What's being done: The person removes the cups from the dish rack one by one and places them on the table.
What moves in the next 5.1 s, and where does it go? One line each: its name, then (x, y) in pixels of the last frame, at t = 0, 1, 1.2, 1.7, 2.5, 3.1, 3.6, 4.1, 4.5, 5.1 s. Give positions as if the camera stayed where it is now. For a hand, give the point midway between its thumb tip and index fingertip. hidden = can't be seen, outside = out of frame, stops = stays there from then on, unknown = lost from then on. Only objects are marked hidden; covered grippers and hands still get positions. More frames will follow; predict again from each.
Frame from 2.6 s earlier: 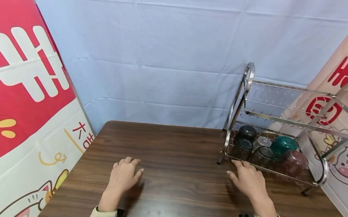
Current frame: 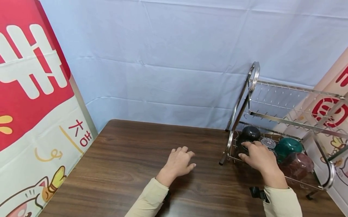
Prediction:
small smoky gray glass: (245, 150) (245, 150) (245, 150) (243, 148) (244, 146) (243, 149) (241, 154) (230, 157) (227, 155) (217, 153)
left hand: (199, 159) (207, 156) (208, 155) (209, 155) (208, 155) (204, 156) (201, 154) (204, 154) (209, 155) (211, 149)
right hand: (245, 150) (243, 146) (244, 145) (246, 145) (249, 145) (246, 147) (243, 153) (236, 154) (233, 153) (229, 151)

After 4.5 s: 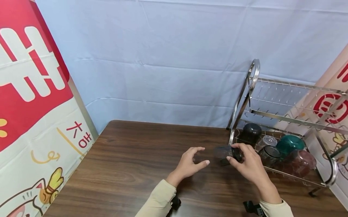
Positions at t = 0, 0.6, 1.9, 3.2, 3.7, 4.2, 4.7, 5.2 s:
small smoky gray glass: (228, 154) (218, 152) (211, 150) (208, 143) (208, 141) stops
small smoky gray glass: (268, 156) (268, 156) (268, 156) (268, 156) (268, 156) (268, 156) (261, 155) (260, 155)
left hand: (211, 154) (212, 149) (209, 144) (215, 138) (215, 136) stops
right hand: (234, 152) (231, 149) (226, 148) (247, 151) (253, 150) (260, 151) (261, 152) (265, 153)

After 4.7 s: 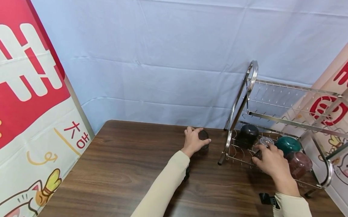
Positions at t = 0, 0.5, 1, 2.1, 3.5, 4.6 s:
small smoky gray glass: (258, 158) (257, 158) (258, 157) (262, 152) (241, 153) (220, 158)
left hand: (211, 134) (212, 135) (214, 137) (217, 142) (210, 153) (206, 153)
right hand: (258, 153) (262, 154) (264, 151) (264, 147) (249, 151) (232, 154)

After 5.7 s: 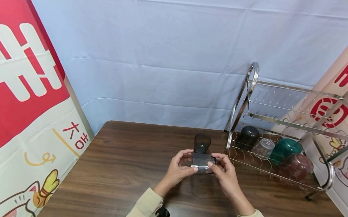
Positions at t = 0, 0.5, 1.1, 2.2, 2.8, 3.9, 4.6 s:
small smoky gray glass: (203, 163) (202, 161) (192, 156) (183, 149) (186, 148) (188, 144) (188, 143)
left hand: (199, 159) (197, 158) (191, 151) (188, 144) (192, 144) (195, 140) (196, 138)
right hand: (214, 159) (215, 158) (218, 164) (232, 165) (236, 159) (244, 143) (246, 133)

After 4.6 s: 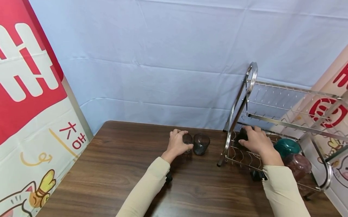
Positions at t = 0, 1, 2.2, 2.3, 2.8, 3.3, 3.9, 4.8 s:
tall black cup: (244, 137) (243, 137) (243, 141) (243, 142) (242, 144) (242, 147) (242, 149) (235, 156)
left hand: (194, 138) (195, 138) (191, 143) (191, 144) (189, 147) (186, 152) (188, 156) (187, 158)
right hand: (245, 133) (245, 130) (245, 133) (245, 133) (245, 134) (246, 138) (246, 141) (237, 147)

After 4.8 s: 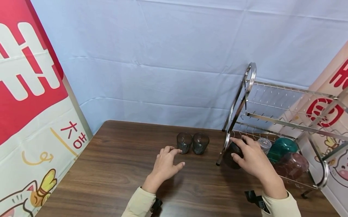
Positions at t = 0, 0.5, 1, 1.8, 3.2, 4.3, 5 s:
tall black cup: (234, 154) (227, 157) (218, 159) (210, 153) (200, 152) (192, 154) (179, 152)
left hand: (187, 157) (190, 157) (189, 155) (189, 152) (195, 150) (189, 151) (178, 148)
right hand: (235, 146) (230, 148) (223, 151) (222, 147) (214, 147) (214, 152) (220, 156)

